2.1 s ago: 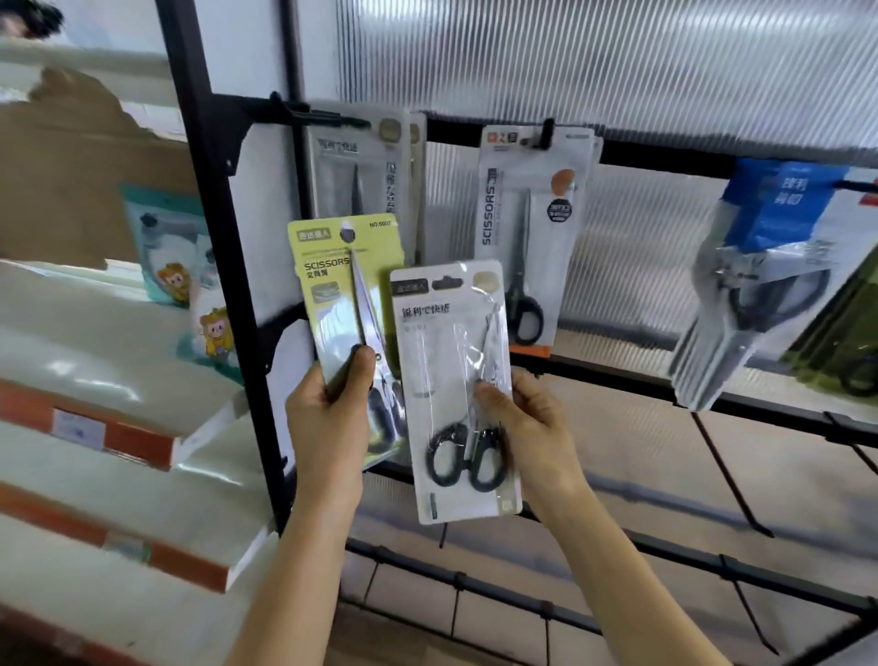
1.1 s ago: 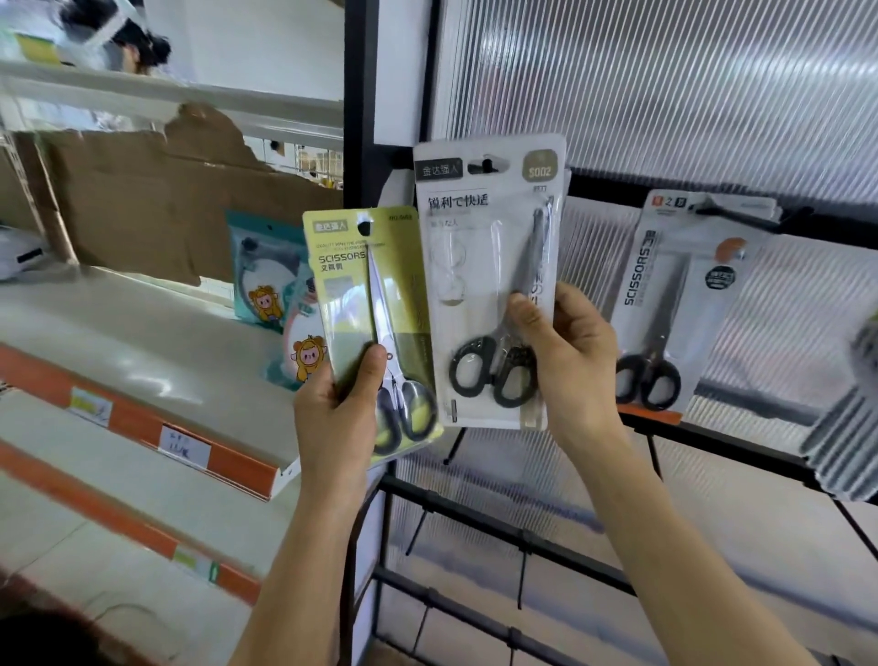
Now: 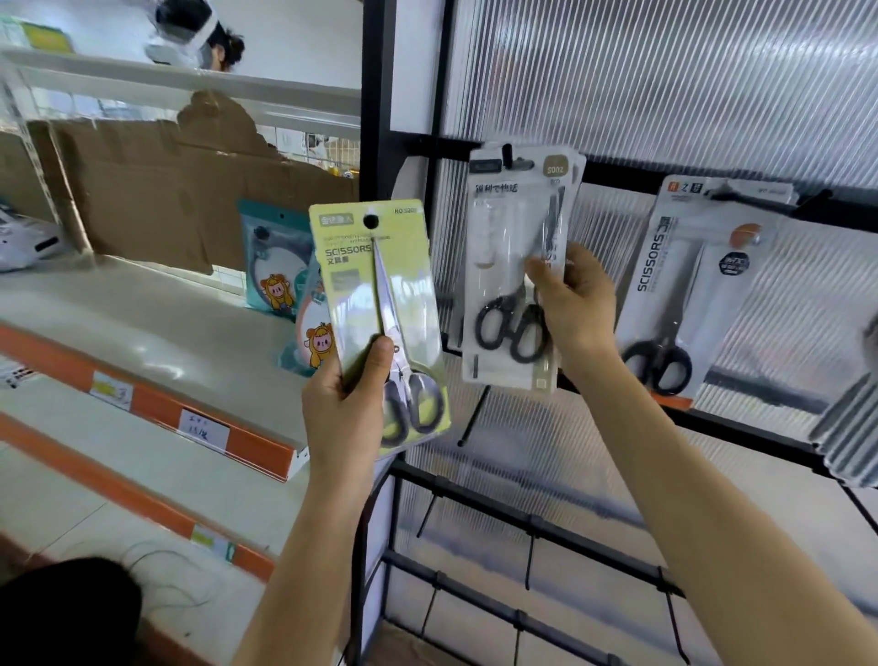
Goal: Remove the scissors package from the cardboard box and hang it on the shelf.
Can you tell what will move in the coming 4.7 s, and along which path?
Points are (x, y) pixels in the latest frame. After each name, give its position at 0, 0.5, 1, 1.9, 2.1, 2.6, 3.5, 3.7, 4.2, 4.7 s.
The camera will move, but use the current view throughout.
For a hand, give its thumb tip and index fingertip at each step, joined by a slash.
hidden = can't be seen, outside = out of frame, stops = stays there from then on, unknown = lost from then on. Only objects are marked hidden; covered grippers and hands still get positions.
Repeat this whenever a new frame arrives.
white scissors package: (516, 268) (518, 243) (518, 243) (518, 243) hidden hidden hidden hidden hidden hidden
green scissors package: (380, 324) (426, 343) (497, 355) outside outside outside outside outside outside outside
left hand: (383, 335)/(388, 349) (409, 345)/(426, 342) (466, 355)/(475, 356) outside outside outside outside outside outside outside
right hand: (528, 256)/(537, 248) (521, 314)/(500, 319) (527, 368)/(517, 375) outside outside outside outside outside outside outside

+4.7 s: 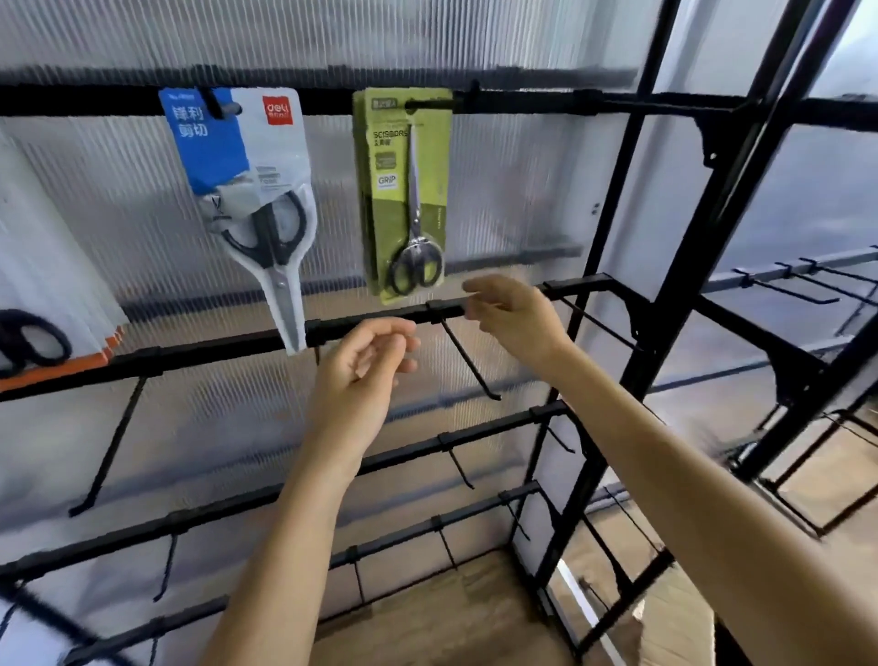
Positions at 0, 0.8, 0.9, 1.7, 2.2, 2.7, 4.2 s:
left hand: (399, 335)/(421, 332) outside outside outside outside outside outside
right hand: (468, 306)/(460, 289) outside outside outside outside outside outside

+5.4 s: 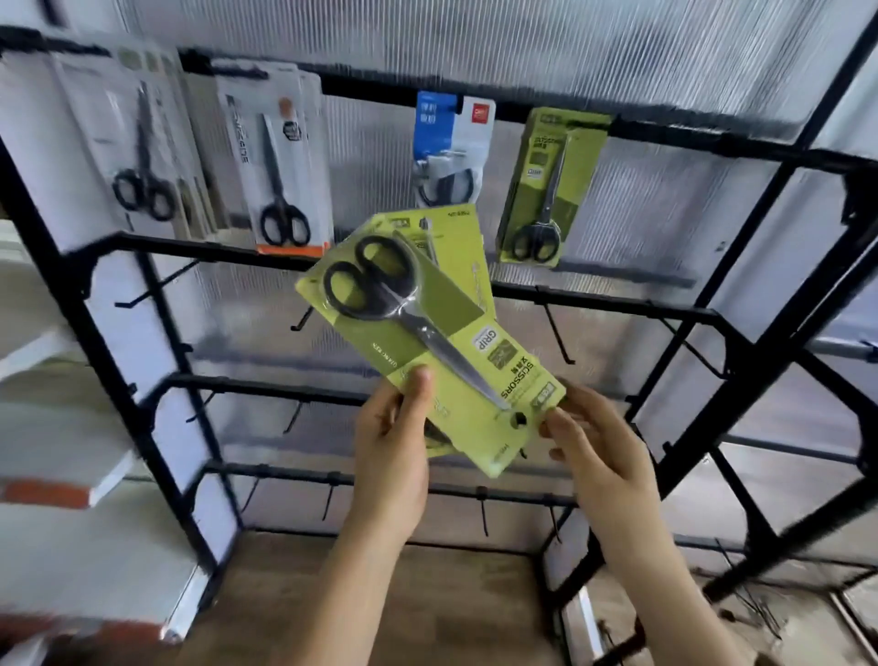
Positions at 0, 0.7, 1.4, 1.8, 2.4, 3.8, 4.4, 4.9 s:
green scissors package: (432, 343) (516, 374) (596, 245) (585, 233) (556, 209) (539, 181) hidden hidden
green scissors package: (446, 268) (495, 302) (590, 335) (533, 254) (483, 261) (596, 202) (544, 189) (568, 186)
left hand: (429, 371)/(455, 367) (453, 320)/(478, 328) (564, 289)/(556, 331) (507, 275)/(532, 277) (468, 290)/(480, 269) (511, 288)/(521, 290) (491, 298)/(501, 300) (635, 330)/(651, 335)
right hand: (541, 405)/(536, 386) (591, 293)/(581, 293) (617, 217)/(657, 155) (614, 198)/(647, 120) (578, 182)/(593, 136) (626, 175)/(668, 93) (563, 180)/(595, 124) (682, 312)/(671, 300)

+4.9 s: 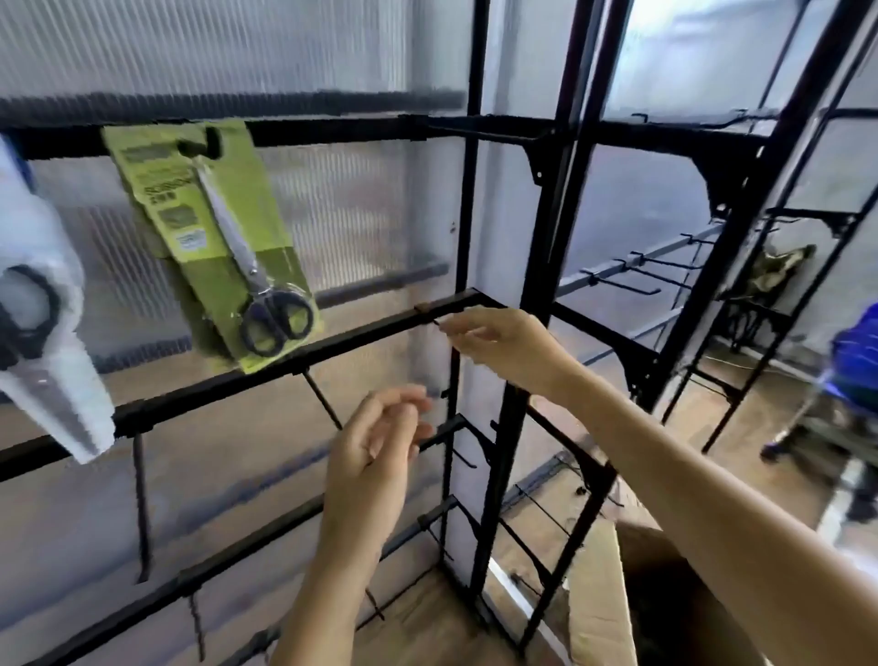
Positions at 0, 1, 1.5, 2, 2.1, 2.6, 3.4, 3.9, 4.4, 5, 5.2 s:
green scissors package: hidden outside outside outside outside outside (706, 605) (784, 530) outside (550, 525) (445, 604)
blue and white scissors package: hidden hidden (648, 614) (648, 614) (648, 614) (646, 606) (716, 517) (790, 451) outside (579, 583) outside
left hand: (414, 401)/(434, 405) (729, 569)/(722, 572) (671, 621)/(665, 619) (631, 647)/(611, 632) (625, 647)/(603, 629) (652, 621)/(627, 612) (702, 528)/(699, 527) (756, 452)/(755, 448) (803, 409)/(804, 410) (454, 511)/(457, 513) (275, 565)/(288, 551)
right hand: (452, 337)/(435, 325) (813, 610)/(797, 608) (713, 639)/(704, 640) (652, 664)/outside outside outside (693, 580)/(703, 582) (776, 524)/(790, 514) (862, 468)/(866, 441) (521, 467)/(508, 390) (393, 492)/(359, 488)

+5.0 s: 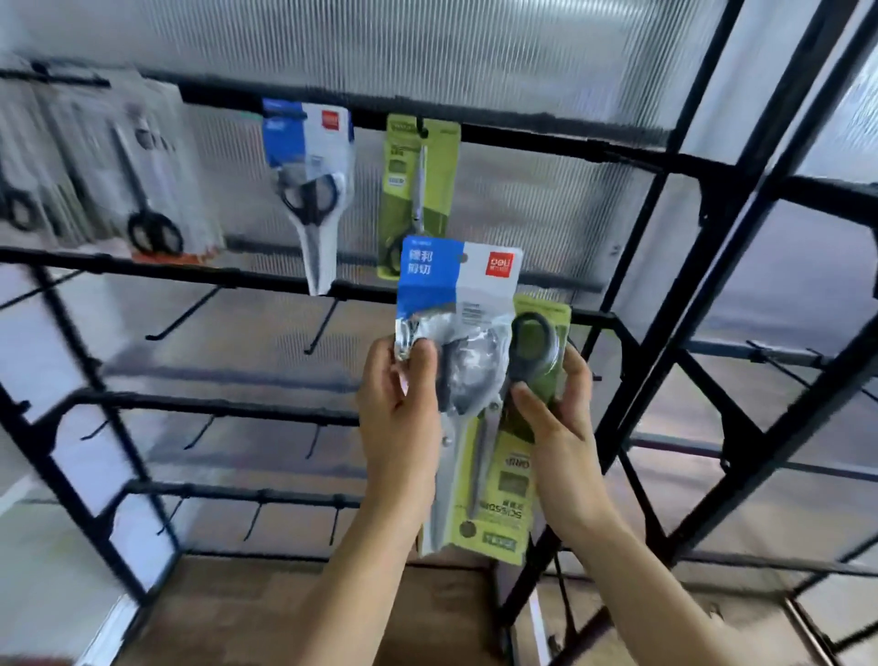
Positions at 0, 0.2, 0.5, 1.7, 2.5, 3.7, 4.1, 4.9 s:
green scissors package: (510, 428) (415, 407) (271, 376) (225, 384) (254, 377) (198, 315) (189, 311) (216, 344)
blue and white scissors package: (456, 364) (363, 340) (224, 304) (222, 325) (254, 318) (270, 190) (292, 195) (303, 182)
left hand: (433, 334)/(439, 347) (350, 312)/(359, 316) (207, 282)/(215, 282) (199, 308)/(225, 294) (228, 306)/(244, 296) (179, 254)/(173, 239) (175, 266)/(164, 236) (197, 301)/(174, 261)
right hand: (512, 383)/(533, 335) (423, 340)/(405, 322) (265, 293)/(265, 288) (253, 294)/(291, 229) (269, 273)/(255, 250) (268, 141)/(274, 86) (287, 151)/(309, 107) (215, 266)/(213, 245)

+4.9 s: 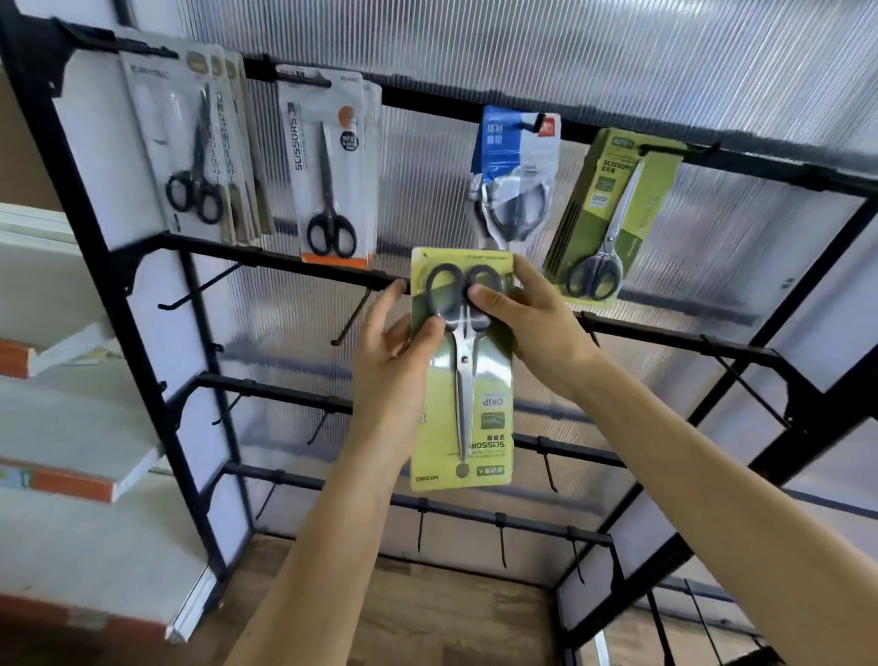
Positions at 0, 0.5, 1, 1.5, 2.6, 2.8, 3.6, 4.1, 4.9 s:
green scissors package: (462, 368) (442, 342) (495, 357) (650, 294) (602, 218) (622, 219) hidden hidden hidden
left hand: (439, 320)/(413, 275) (413, 358)/(340, 348) (479, 348)/(486, 346) (598, 312)/(594, 289) (554, 311)/(562, 296) (587, 339)/(602, 338) outside outside outside
right hand: (466, 286)/(468, 263) (525, 334)/(528, 335) (525, 306)/(536, 264) (683, 222)/(713, 175) (615, 234)/(622, 199) (625, 293)/(619, 280) outside outside outside

